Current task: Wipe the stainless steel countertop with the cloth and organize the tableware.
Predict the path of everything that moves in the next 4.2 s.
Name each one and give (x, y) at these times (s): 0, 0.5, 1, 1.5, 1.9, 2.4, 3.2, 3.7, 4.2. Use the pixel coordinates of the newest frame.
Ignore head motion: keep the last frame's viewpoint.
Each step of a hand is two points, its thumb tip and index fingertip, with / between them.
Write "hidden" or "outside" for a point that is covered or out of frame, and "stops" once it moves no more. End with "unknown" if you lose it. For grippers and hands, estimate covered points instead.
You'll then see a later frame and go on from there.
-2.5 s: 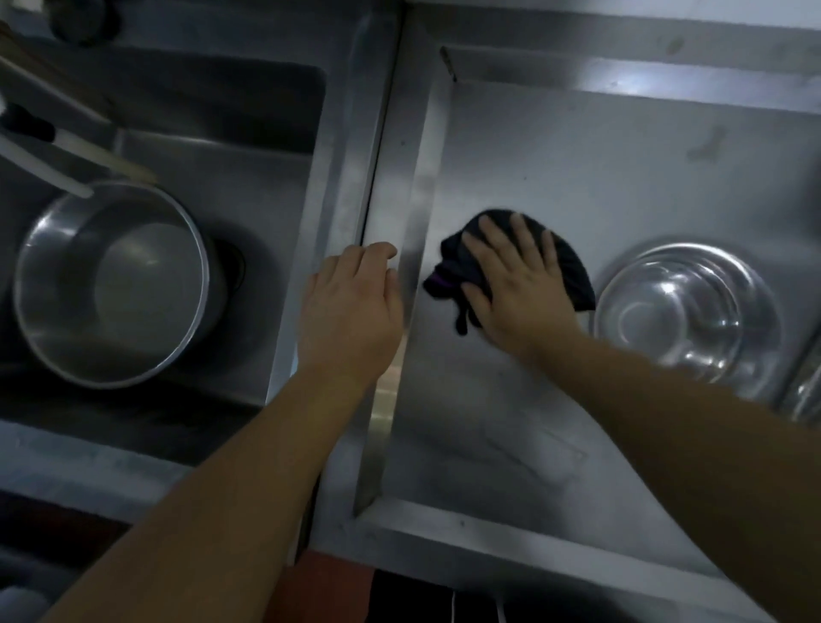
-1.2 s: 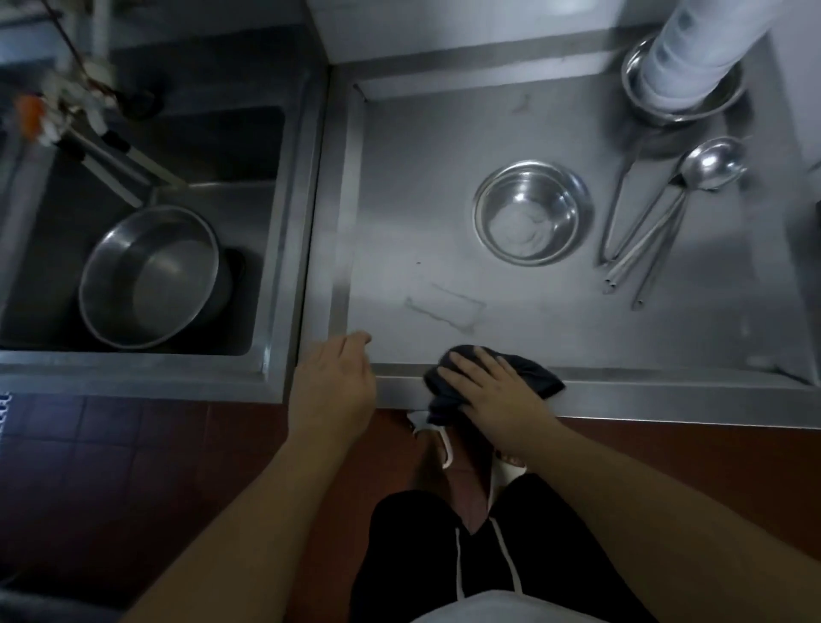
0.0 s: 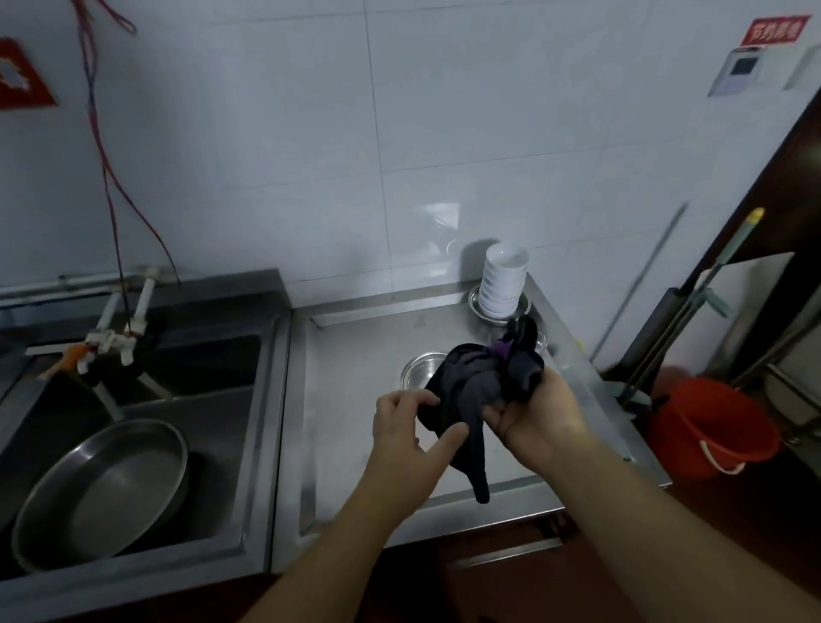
dark cloth: (477, 392) (520, 395) (612, 396) (614, 360) (601, 373) (599, 378) (541, 395) (570, 452) (570, 490)
left hand: (460, 428)/(444, 401) (497, 354)/(502, 364) (629, 298)/(619, 311) (591, 317)/(567, 329) (557, 332)/(538, 346) (518, 383)/(517, 391) (463, 398)/(460, 401) (492, 459)/(489, 457) (496, 499)/(499, 501)
right hand: (511, 357)/(491, 357) (576, 343)/(560, 348) (624, 384)/(609, 361) (677, 353)/(693, 349) (691, 371)/(697, 364) (683, 335)/(679, 333) (635, 372)/(623, 371) (657, 430)/(646, 431) (647, 464)/(639, 464)

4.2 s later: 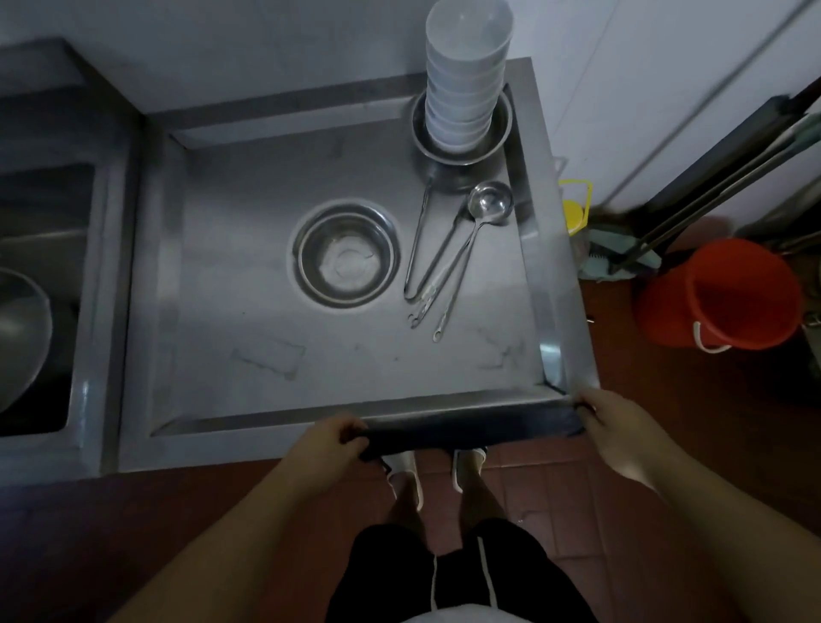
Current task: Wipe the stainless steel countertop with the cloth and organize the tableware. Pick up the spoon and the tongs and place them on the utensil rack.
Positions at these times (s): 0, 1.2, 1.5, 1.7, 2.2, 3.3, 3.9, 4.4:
dark cloth: (468, 428) (451, 416) stops
steel tongs: (427, 251) (427, 251) (427, 251) (427, 251) (430, 226) (392, 230) (364, 253) (278, 400)
steel ladles: (467, 244) (467, 244) (467, 244) (467, 244) (465, 224) (474, 219) (494, 197) (493, 255)
left hand: (363, 438)/(366, 441) (393, 421)/(397, 390) (385, 354)/(374, 326) (400, 299)/(384, 283) (439, 261)/(407, 241) (394, 261)/(386, 260) (381, 268)/(376, 295) (309, 365)/(288, 370)
right hand: (580, 412)/(567, 416) (512, 400)/(505, 386) (498, 320)/(502, 306) (484, 284)/(493, 285) (455, 250)/(476, 258) (485, 264)/(484, 275) (517, 231)/(523, 248) (551, 265)/(554, 294)

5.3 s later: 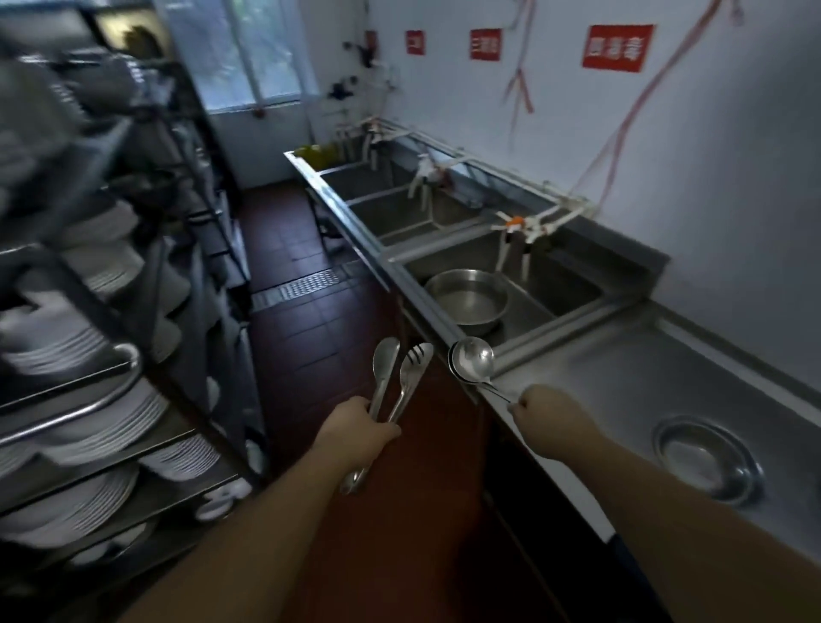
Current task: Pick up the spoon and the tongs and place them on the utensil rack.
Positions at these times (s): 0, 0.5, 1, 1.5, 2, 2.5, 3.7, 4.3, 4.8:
steel tongs: (384, 403) (206, 514) outside outside outside outside outside outside outside
steel ladles: (488, 376) (321, 413) (27, 483) outside outside outside outside outside outside
left hand: (401, 427)/(381, 416) (236, 526)/(213, 531) outside outside outside outside outside outside outside
right hand: (514, 403)/(524, 423) (355, 427)/(375, 442) (87, 489)/(114, 498) outside outside outside outside outside outside

